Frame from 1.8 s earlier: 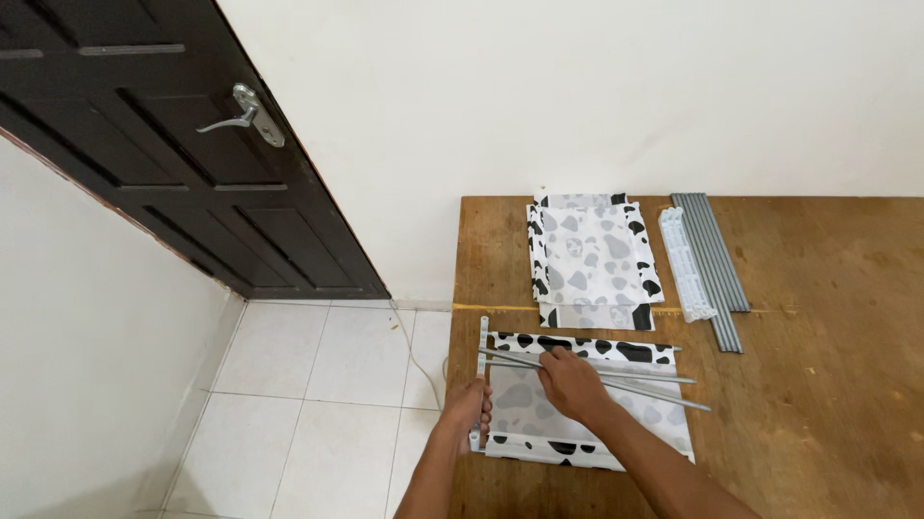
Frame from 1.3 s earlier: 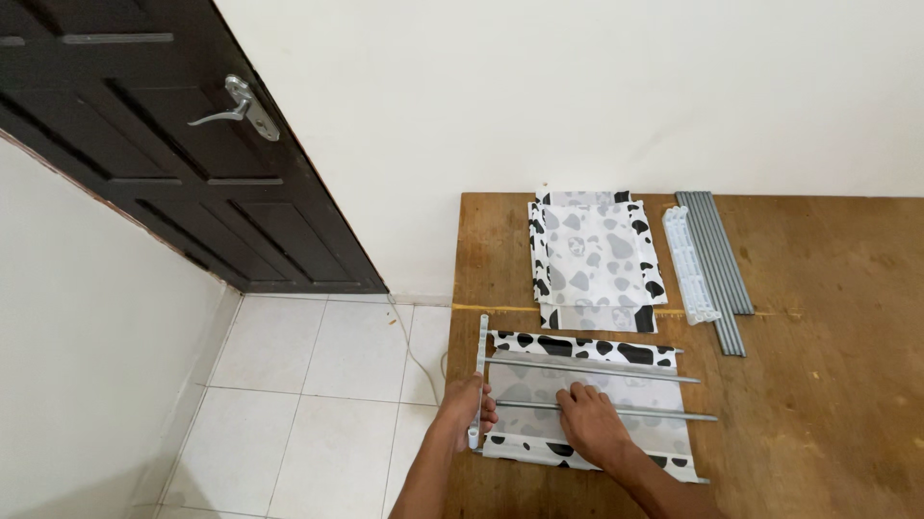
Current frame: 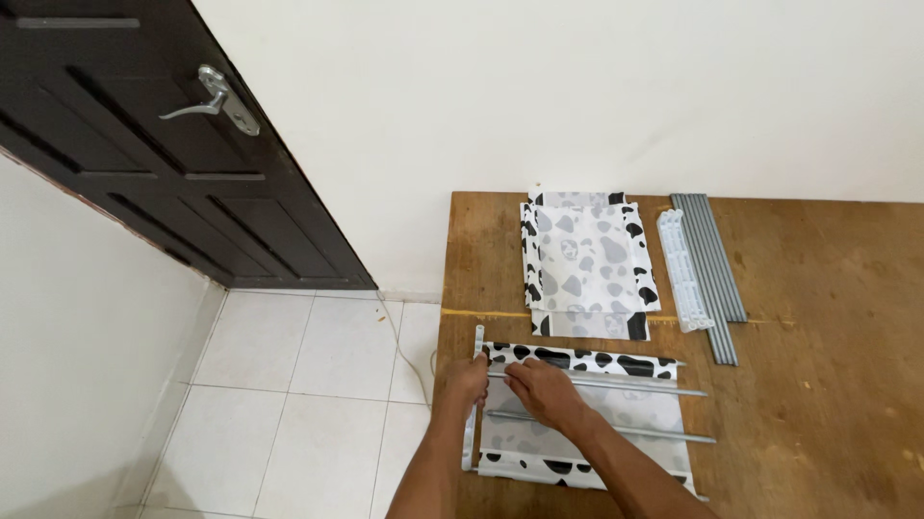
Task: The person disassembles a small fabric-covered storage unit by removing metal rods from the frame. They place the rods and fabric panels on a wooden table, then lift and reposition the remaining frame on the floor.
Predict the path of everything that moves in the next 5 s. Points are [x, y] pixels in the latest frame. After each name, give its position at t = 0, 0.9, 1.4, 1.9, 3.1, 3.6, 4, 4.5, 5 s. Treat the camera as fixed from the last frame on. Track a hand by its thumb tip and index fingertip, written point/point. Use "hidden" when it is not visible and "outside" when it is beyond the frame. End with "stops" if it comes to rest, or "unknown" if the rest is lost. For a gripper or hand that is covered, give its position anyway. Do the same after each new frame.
white plastic side bracket: [474, 398] [473, 400] [473, 401] [474, 402] [471, 399] [470, 404] [468, 401] [393, 392] [312, 388]
cow-print fabric panel: [583, 417] [583, 417] [583, 417] [583, 417] [583, 417] [583, 417] [592, 388] stops
gray metal rod: [596, 383] [606, 374] [608, 372] [608, 389] [616, 395] [630, 393] stops
gray metal rod: [582, 353] [582, 353] [582, 353] [582, 353] [582, 353] [585, 347] [569, 328] [500, 330] [424, 337]
left hand: [483, 352]/[489, 376] [483, 355]/[491, 376] [484, 356]/[489, 378] [484, 358]/[487, 381] [482, 355]/[485, 378] [481, 357]/[484, 378] [471, 357]/[472, 370] [400, 352]/[402, 363] [319, 366]/[322, 379]
right hand: [509, 382]/[510, 377] [507, 379]/[518, 377] [508, 380]/[520, 378] [509, 380]/[521, 386] [520, 378]/[533, 386] [566, 392]/[561, 381] [568, 390]/[558, 361] stops

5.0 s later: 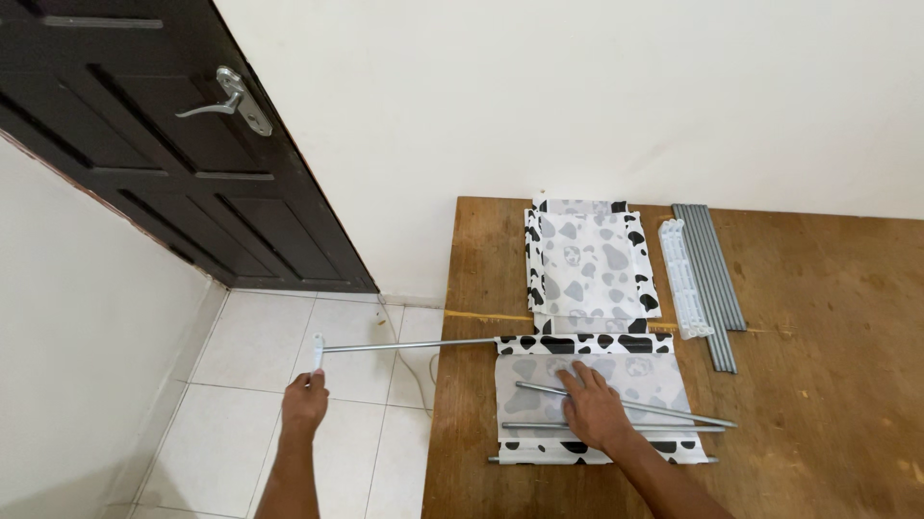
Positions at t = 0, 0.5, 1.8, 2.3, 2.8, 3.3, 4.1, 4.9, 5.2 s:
white plastic side bracket: [312, 392] [241, 401] [442, 367] [447, 370] [451, 374] [429, 401] [471, 438] [496, 466] [470, 468]
gray metal rod: [427, 343] [346, 329] [592, 395] [602, 401] [615, 411] [623, 415] [627, 404] stops
left hand: [319, 370]/[322, 384] [247, 385]/[253, 399] [475, 323]/[472, 340] [485, 323]/[482, 345] [488, 330]/[485, 356] [454, 319]/[453, 351] [482, 365]/[481, 370] [488, 398]/[490, 401] [476, 405]/[476, 413]
right hand: [568, 403]/[562, 372] [570, 403]/[564, 372] [494, 341]/[501, 356] [502, 345]/[508, 353] [507, 351]/[520, 370] [517, 356]/[533, 380] [592, 400]/[592, 396] [614, 416]/[599, 403] [609, 416]/[597, 403]

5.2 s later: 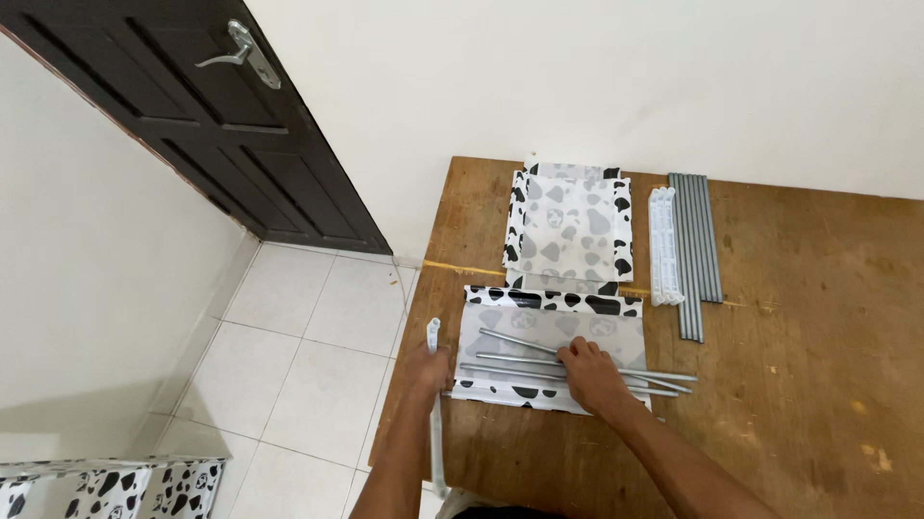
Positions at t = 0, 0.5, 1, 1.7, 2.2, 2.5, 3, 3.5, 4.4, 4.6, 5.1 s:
white plastic side bracket: [436, 405] [410, 421] [344, 411] [248, 318] [382, 307] [456, 354] [487, 403] [487, 408] [491, 410] [524, 396] [576, 360]
gray metal rod: [585, 368] [585, 368] [585, 368] [585, 368] [585, 368] [585, 368] [585, 368] [579, 369] [579, 372] [562, 346] [616, 348]
gray metal rod: [569, 379] [569, 379] [569, 379] [569, 379] [569, 379] [569, 379] [569, 379] [569, 373] [573, 376] [558, 349] [605, 343]
gray metal rod: [583, 360] [586, 355] [586, 355] [586, 355] [586, 355] [586, 355] [586, 355] [585, 367] [586, 372] [568, 347] [624, 351]
gray metal rod: [549, 404] [555, 405] [487, 391] [294, 345] [423, 319] [536, 340] [575, 351] [580, 367] [589, 379] [571, 356] [628, 367]
left hand: [446, 350]/[447, 357] [453, 397]/[457, 383] [388, 380]/[386, 375] [220, 275]/[226, 277] [362, 254]/[372, 252] [437, 294]/[451, 300] [484, 348]/[489, 359] [476, 351]/[485, 365] [493, 347]/[493, 350] [529, 326]/[535, 329] [610, 295]/[617, 300]
right hand: [572, 369]/[562, 356] [531, 408]/[526, 393] [554, 404]/[551, 392] [542, 411]/[542, 395] [498, 368]/[499, 361] [561, 353]/[556, 342] [585, 387]/[578, 344] [581, 384]/[580, 359] [574, 380]/[580, 372] [564, 364]/[566, 365] [602, 335]/[595, 344]

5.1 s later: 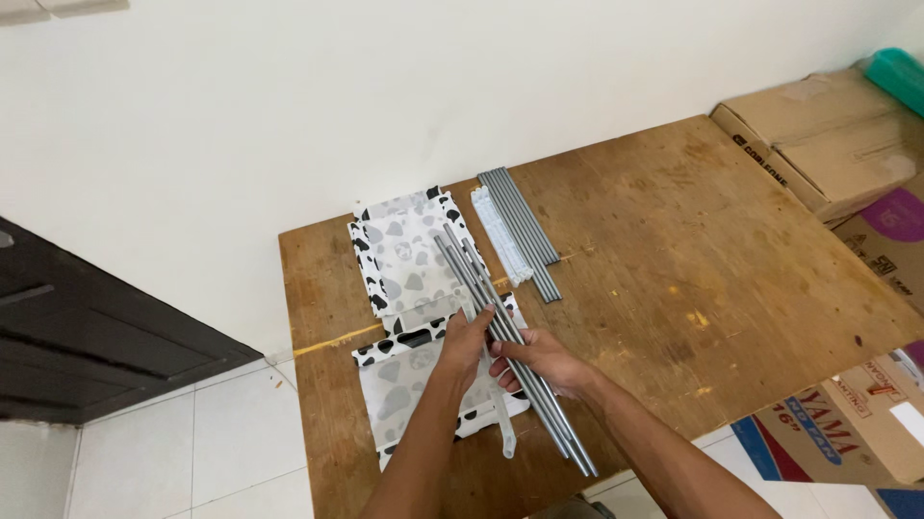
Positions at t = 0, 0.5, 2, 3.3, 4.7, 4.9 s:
white plastic side bracket: [487, 375] [531, 334] [564, 307] [561, 325] stops
gray metal rod: [513, 347] [552, 312] [575, 286] [552, 256] [542, 246] [546, 244]
gray metal rod: [502, 347] [541, 310] [572, 288] [546, 254] [538, 246] [542, 244]
gray metal rod: [520, 346] [554, 308] [581, 289] [555, 254] [546, 243] [551, 241]
gray metal rod: [528, 358] [578, 333] [594, 303] [569, 269] stops
left hand: [488, 305]/[495, 306] [523, 272]/[525, 271] [563, 258]/[568, 268] [568, 284]/[570, 292] stops
right hand: [497, 342]/[495, 352] [566, 318]/[560, 330] [583, 293]/[577, 305] [552, 254]/[552, 268] [572, 275]/[564, 263] [581, 286]/[572, 272]

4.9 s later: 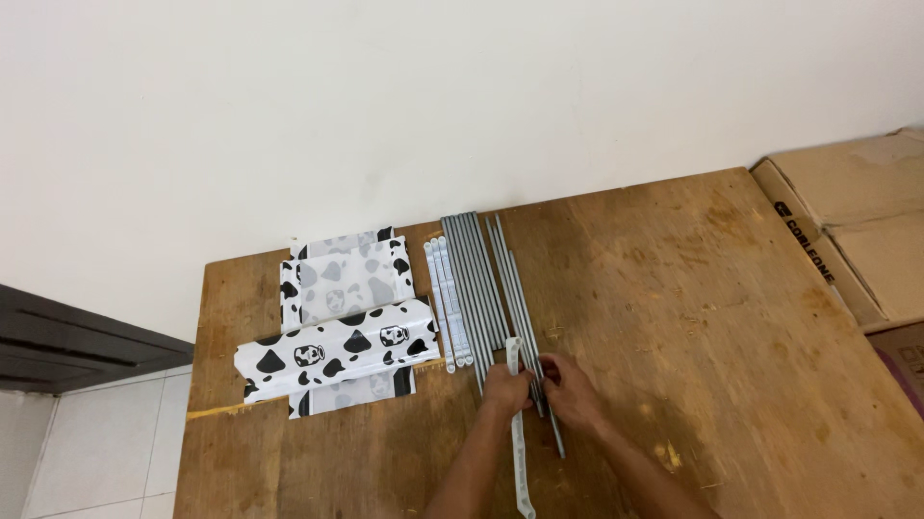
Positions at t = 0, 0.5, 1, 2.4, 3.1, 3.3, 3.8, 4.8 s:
white plastic side bracket: [517, 425] [516, 422] [519, 427] [508, 429] [483, 395] [456, 378] [472, 309] [472, 290]
cow-print fabric panel: [339, 352] [339, 352] [339, 352] [339, 352] [339, 352] [339, 352] [341, 348] [331, 384]
gray metal rod: [517, 317] [517, 301] [508, 296] [506, 297] hidden hidden hidden hidden
gray metal rod: [511, 317] [512, 301] [502, 296] [500, 297] hidden hidden hidden hidden
gray metal rod: [523, 314] [522, 294] [513, 292] [511, 296] hidden hidden hidden hidden
gray metal rod: [536, 353] [536, 334] [521, 312] [515, 296] hidden hidden hidden hidden
left hand: [531, 372]/[531, 375] [536, 366]/[535, 371] [533, 372]/[538, 378] [518, 372]/[517, 365] [475, 333]/[478, 339] [447, 316]/[451, 327] [394, 350]/[374, 305] [444, 381]/[435, 350]
right hand: [546, 381]/[541, 359] [563, 426]/[548, 373] [540, 403]/[538, 354] [532, 398]/[525, 340] [493, 398]/[492, 386] [481, 430]/[480, 412] [488, 375]/[494, 363] [481, 347]/[489, 333]

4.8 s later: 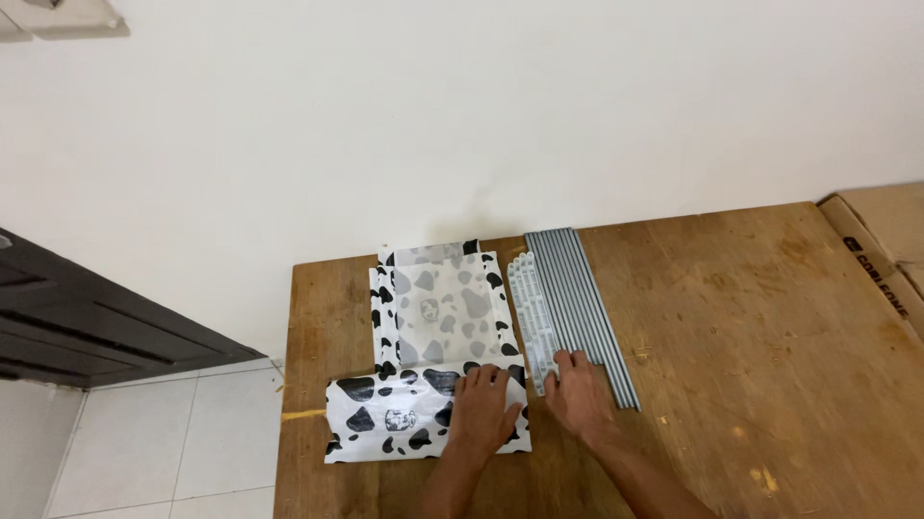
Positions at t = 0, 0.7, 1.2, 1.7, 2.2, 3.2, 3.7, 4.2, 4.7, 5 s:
white plastic side bracket: [543, 317] [530, 304] stops
cow-print fabric panel: [424, 414] [417, 414] [421, 415] [424, 421] [427, 411] [394, 346] [461, 344] [448, 332] stops
stack of white plastic brackets: [531, 321] [522, 304] stops
left hand: [514, 410]/[503, 377] [513, 398]/[522, 374] [516, 392]/[524, 367] [518, 384]/[507, 351] [358, 424]/[332, 429] [345, 288]/[300, 277] [435, 408]/[416, 394] [418, 418]/[410, 415] [418, 431]/[400, 415] [426, 432]/[402, 411]
right hand: [550, 376]/[558, 361] [545, 384]/[539, 361] [550, 383]/[547, 358] [546, 374]/[550, 346] [519, 418]/[527, 395] [492, 396]/[488, 405] [507, 388]/[503, 402] [492, 385]/[500, 378] [498, 384]/[512, 378] [506, 386]/[508, 358]

